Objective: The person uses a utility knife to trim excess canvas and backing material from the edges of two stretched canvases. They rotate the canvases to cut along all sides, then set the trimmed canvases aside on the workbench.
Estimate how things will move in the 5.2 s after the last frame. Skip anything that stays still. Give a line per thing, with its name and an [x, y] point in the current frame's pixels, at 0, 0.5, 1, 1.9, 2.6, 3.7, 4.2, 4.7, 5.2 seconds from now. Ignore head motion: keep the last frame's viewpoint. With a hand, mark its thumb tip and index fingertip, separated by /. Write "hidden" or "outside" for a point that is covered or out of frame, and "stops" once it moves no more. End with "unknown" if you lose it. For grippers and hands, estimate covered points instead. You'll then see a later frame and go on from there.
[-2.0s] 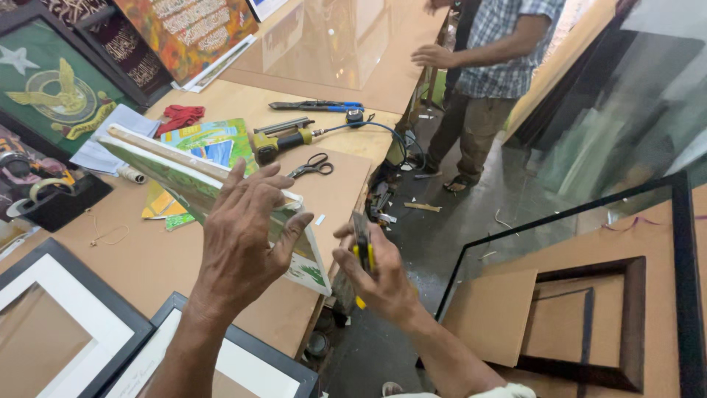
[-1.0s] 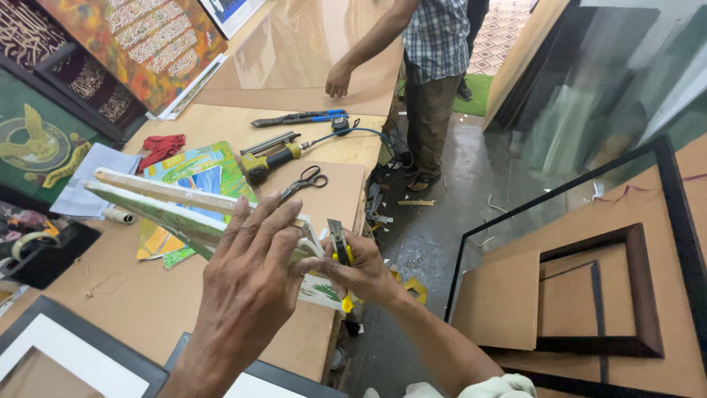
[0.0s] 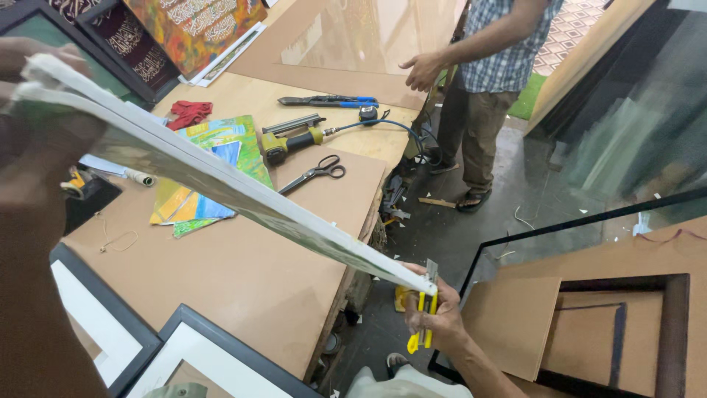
stretched canvas with green floral painting: [221, 182] [277, 235] [281, 246] [290, 245] [295, 250] [268, 251] [259, 251] [255, 252] [235, 251]
yellow utility knife: [425, 307] [436, 293] [425, 295] [426, 290] [429, 294] [426, 291] [400, 284] [408, 293] [391, 310]
left hand: [98, 118]/[80, 79] [154, 180]/[153, 170] [178, 224]/[169, 213] [187, 227]/[175, 217] [239, 247]/[229, 239] [335, 276]/[336, 259] [352, 271]/[354, 254] [336, 277]/[331, 257] [295, 273]/[302, 260]
right hand: [408, 314]/[404, 272] [411, 288]/[411, 278] [401, 286]/[402, 276] [403, 280]/[402, 266] [405, 286]/[403, 268] [403, 287]/[405, 280] [381, 284]/[381, 271] [383, 301]/[383, 279] [374, 312]/[367, 291]

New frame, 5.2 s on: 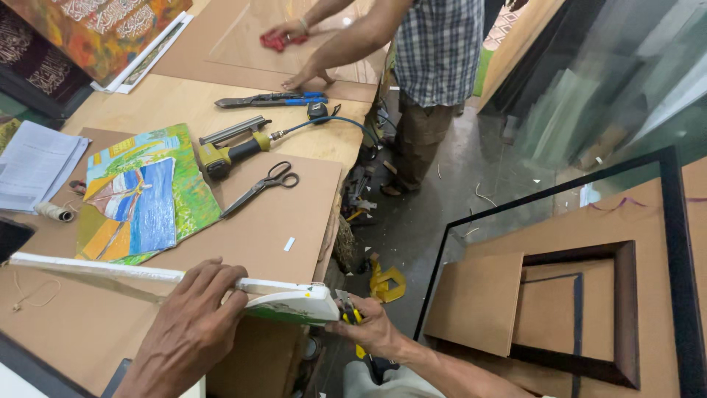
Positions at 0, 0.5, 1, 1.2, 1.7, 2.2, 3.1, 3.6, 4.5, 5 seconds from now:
stretched canvas with green floral painting: [166, 293] [397, 249] [566, 345] [519, 324] [485, 314] [467, 295] [461, 254] [463, 258] [466, 247] [472, 239]
yellow utility knife: [351, 321] outside [579, 397] [578, 397] [527, 359] [496, 336] [488, 261] [492, 260] [504, 262] [509, 255]
left hand: [238, 309]/[244, 293] [475, 330]/[475, 309] [565, 328]/[564, 308] [520, 293]/[522, 279] [480, 271]/[486, 264] [459, 257]/[466, 248] [445, 235]/[448, 226] [447, 236]/[450, 226] [442, 211]/[445, 203] [450, 202]/[448, 194]
right hand: [334, 326]/[325, 305] [547, 371]/[559, 358] outside/[588, 373] [538, 388]/[545, 361] [520, 363]/[516, 337] [490, 336]/[491, 325] [480, 263]/[483, 260] [482, 264]/[485, 261] [484, 268]/[480, 256] [491, 262]/[482, 247]

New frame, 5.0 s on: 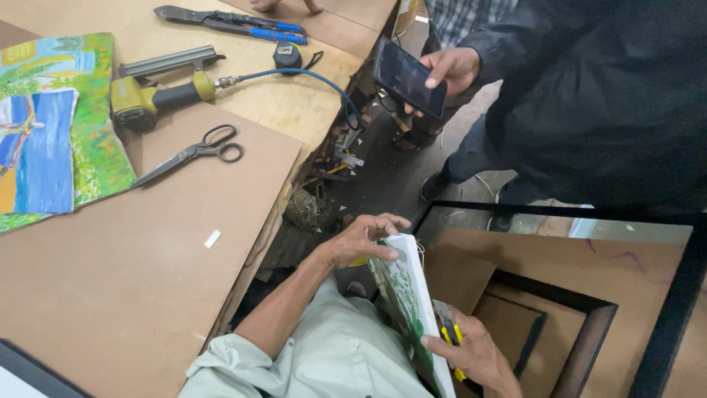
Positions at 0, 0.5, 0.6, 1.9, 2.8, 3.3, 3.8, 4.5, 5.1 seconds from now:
stretched canvas with green floral painting: [411, 310] [412, 304] [412, 303] [390, 263] [384, 267] [382, 270] [394, 289] [389, 284] [414, 285]
yellow utility knife: [451, 335] [450, 333] [450, 333] [440, 286] [430, 295] [429, 298] [455, 324] [483, 335] [548, 332]
left hand: [394, 259]/[395, 245] [392, 249]/[391, 245] [394, 246]/[394, 243] [382, 239]/[377, 236] [366, 238]/[367, 236] [366, 239]/[364, 238] [365, 245]/[363, 241] [363, 267]/[353, 257] [396, 271]/[374, 264]
right hand: [426, 342]/[425, 312] [425, 342]/[424, 310] [426, 342]/[424, 311] [432, 297]/[421, 282] [420, 302]/[408, 290] [426, 312]/[413, 298] [450, 340]/[426, 317] [525, 375]/[505, 364] [535, 341]/[506, 301]

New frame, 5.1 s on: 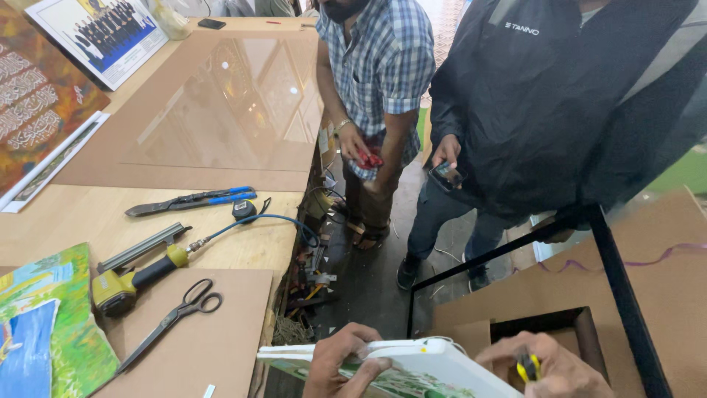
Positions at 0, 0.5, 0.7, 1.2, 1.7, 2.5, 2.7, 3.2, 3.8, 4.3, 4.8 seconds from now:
stretched canvas with green floral painting: [403, 370] [403, 358] [387, 369] outside outside outside outside outside outside outside outside
yellow utility knife: [527, 368] [515, 319] [524, 328] outside outside outside outside outside outside outside outside
left hand: [383, 362]/[362, 363] [402, 349]/[376, 350] [387, 364]/[359, 364] outside outside outside outside outside outside outside outside
right hand: [521, 381]/[486, 355] [501, 318]/[501, 309] [511, 329]/[505, 313] [473, 394]/[467, 377] outside outside outside outside outside outside outside

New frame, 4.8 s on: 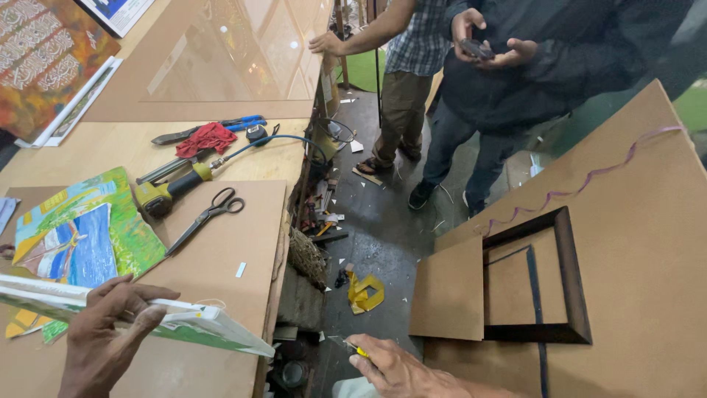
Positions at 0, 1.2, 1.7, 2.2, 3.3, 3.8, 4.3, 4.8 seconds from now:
stretched canvas with green floral painting: [99, 310] [147, 320] [152, 320] [149, 325] hidden [145, 318] [125, 314] [132, 318]
yellow utility knife: [358, 349] [354, 326] [355, 323] [351, 325] hidden [363, 315] [374, 317] [361, 326]
left hand: [162, 309]/[148, 322] [133, 309]/[137, 313] [129, 305]/[126, 321] [135, 312]/[140, 314] unknown
right hand: [358, 365]/[351, 347] [377, 348]/[367, 314] [369, 337]/[358, 314] [380, 346]/[362, 321] [357, 333]/[347, 321] [365, 322]/[360, 315] [373, 319]/[366, 320] [361, 334]/[357, 337]

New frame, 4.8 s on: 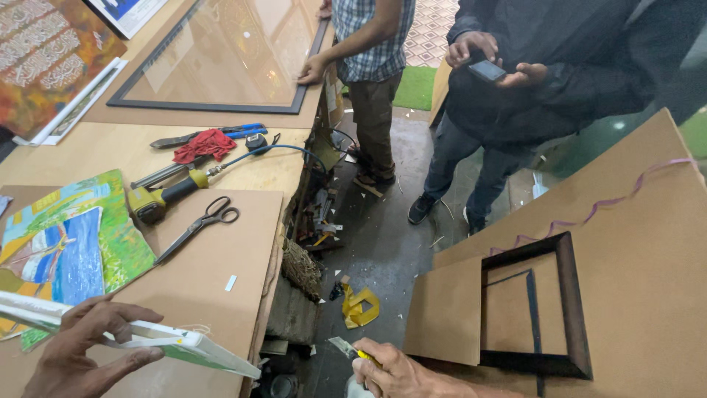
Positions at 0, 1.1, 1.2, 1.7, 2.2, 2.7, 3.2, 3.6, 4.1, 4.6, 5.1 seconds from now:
stretched canvas with green floral painting: [122, 334] [66, 340] [59, 347] [33, 361] [36, 359] [47, 353] [43, 344] [26, 357] [26, 349] [44, 338] [18, 354]
yellow utility knife: [359, 355] [298, 344] [281, 340] [235, 330] [194, 349] [197, 353] [273, 367] [246, 346] [226, 345] [242, 338] [260, 330]
left hand: [154, 354]/[130, 341] [188, 346]/[178, 311] [189, 351]/[176, 316] [193, 353]/[169, 339] [199, 353]/[188, 333] [201, 354]/[187, 337] [198, 355]/[187, 341] [183, 357]/[169, 332] [152, 363]/[149, 351] [162, 369]/[161, 358] [173, 355]/[160, 348]
right hand: [359, 364]/[354, 366] [300, 363]/[287, 323] [283, 359]/[268, 319] [250, 356]/[235, 321] [214, 370]/[219, 349] [211, 376]/[217, 351] [284, 371]/[274, 342] [221, 369]/[232, 335] [200, 357]/[214, 335] [217, 353]/[230, 338] [241, 342]/[245, 324]

